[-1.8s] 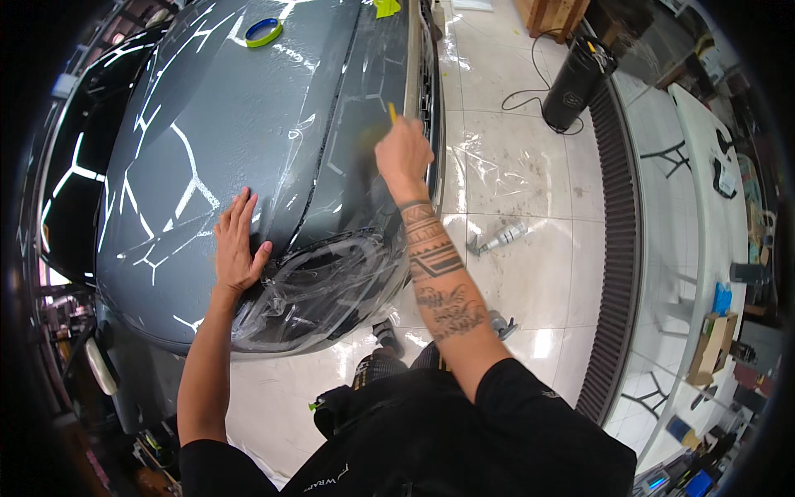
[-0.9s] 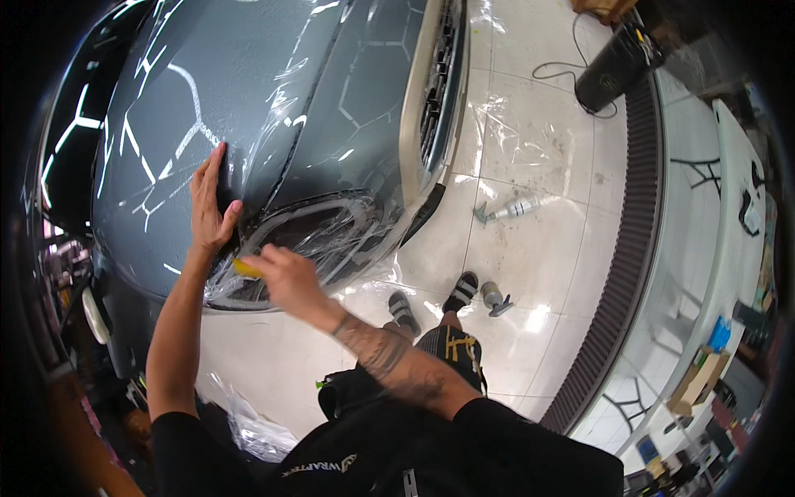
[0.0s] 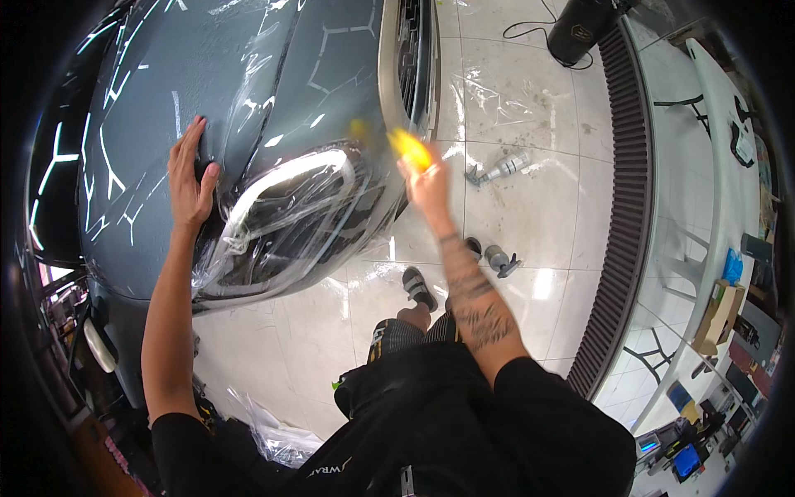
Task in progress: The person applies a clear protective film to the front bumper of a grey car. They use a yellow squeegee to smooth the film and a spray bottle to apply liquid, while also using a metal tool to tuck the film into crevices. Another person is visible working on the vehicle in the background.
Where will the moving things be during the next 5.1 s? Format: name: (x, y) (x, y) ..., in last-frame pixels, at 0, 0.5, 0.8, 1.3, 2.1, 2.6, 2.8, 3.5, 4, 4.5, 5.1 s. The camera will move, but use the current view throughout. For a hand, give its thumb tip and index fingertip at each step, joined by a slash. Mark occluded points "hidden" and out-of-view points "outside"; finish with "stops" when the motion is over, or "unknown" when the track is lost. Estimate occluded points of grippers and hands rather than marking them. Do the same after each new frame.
yellow squeegee: (410, 149) (385, 160) (415, 185) (261, 229) (289, 412) hidden hidden hidden hidden hidden hidden
slim metal knife tool: hidden hidden hidden hidden hidden hidden hidden (251, 247) (221, 246) (225, 240) (239, 226)
left hand: (218, 160)/(203, 120) (213, 181)/(195, 150) (213, 218)/(190, 182) (211, 204)/(188, 169) (313, 423)/(298, 385) (376, 395)/(380, 399) (250, 321)/(244, 313) (213, 251)/(205, 245) (210, 271)/(204, 246) (214, 265)/(211, 236) (220, 261)/(213, 225)
right hand: (398, 157)/(400, 141) (383, 168)/(388, 149) (390, 183)/(389, 166) (266, 221)/(259, 199) (354, 469)/(325, 443) outside unknown

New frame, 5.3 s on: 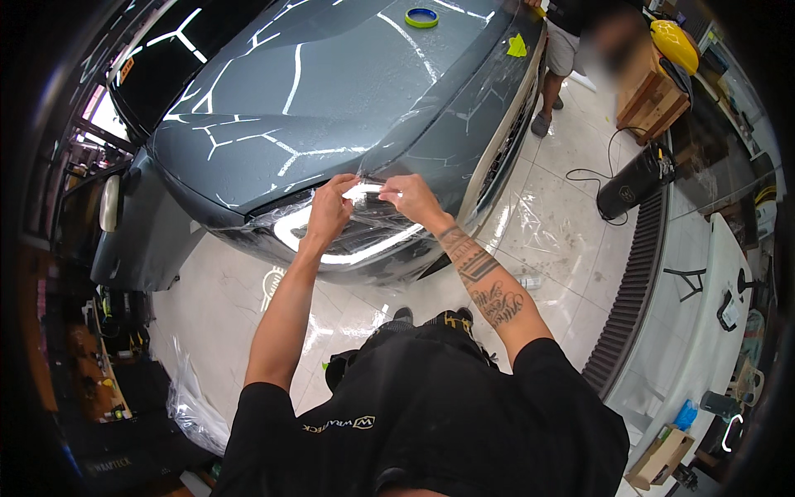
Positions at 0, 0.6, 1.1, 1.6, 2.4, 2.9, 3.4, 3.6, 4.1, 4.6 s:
slim metal knife tool: (374, 191) (369, 192) (399, 187) (404, 192) (431, 194) (440, 197) (436, 213) (428, 216) (386, 226) (348, 220)
left hand: (347, 201)/(359, 180) (339, 198)/(352, 174) (345, 201)/(336, 169) (352, 203)/(344, 177) (352, 213)/(356, 186) (353, 212)/(359, 185) (353, 204)/(359, 181) (351, 202)/(360, 179) (353, 195)/(363, 176) (354, 190)/(371, 174)
right hand: (382, 196)/(385, 192) (377, 193)/(381, 192) (399, 194)/(403, 192) (409, 194)/(411, 191) (432, 199)/(433, 196) (443, 202)/(445, 199) (439, 219)/(442, 218) (427, 226)/(431, 230) (387, 219)/(388, 225) (361, 209)/(353, 211)

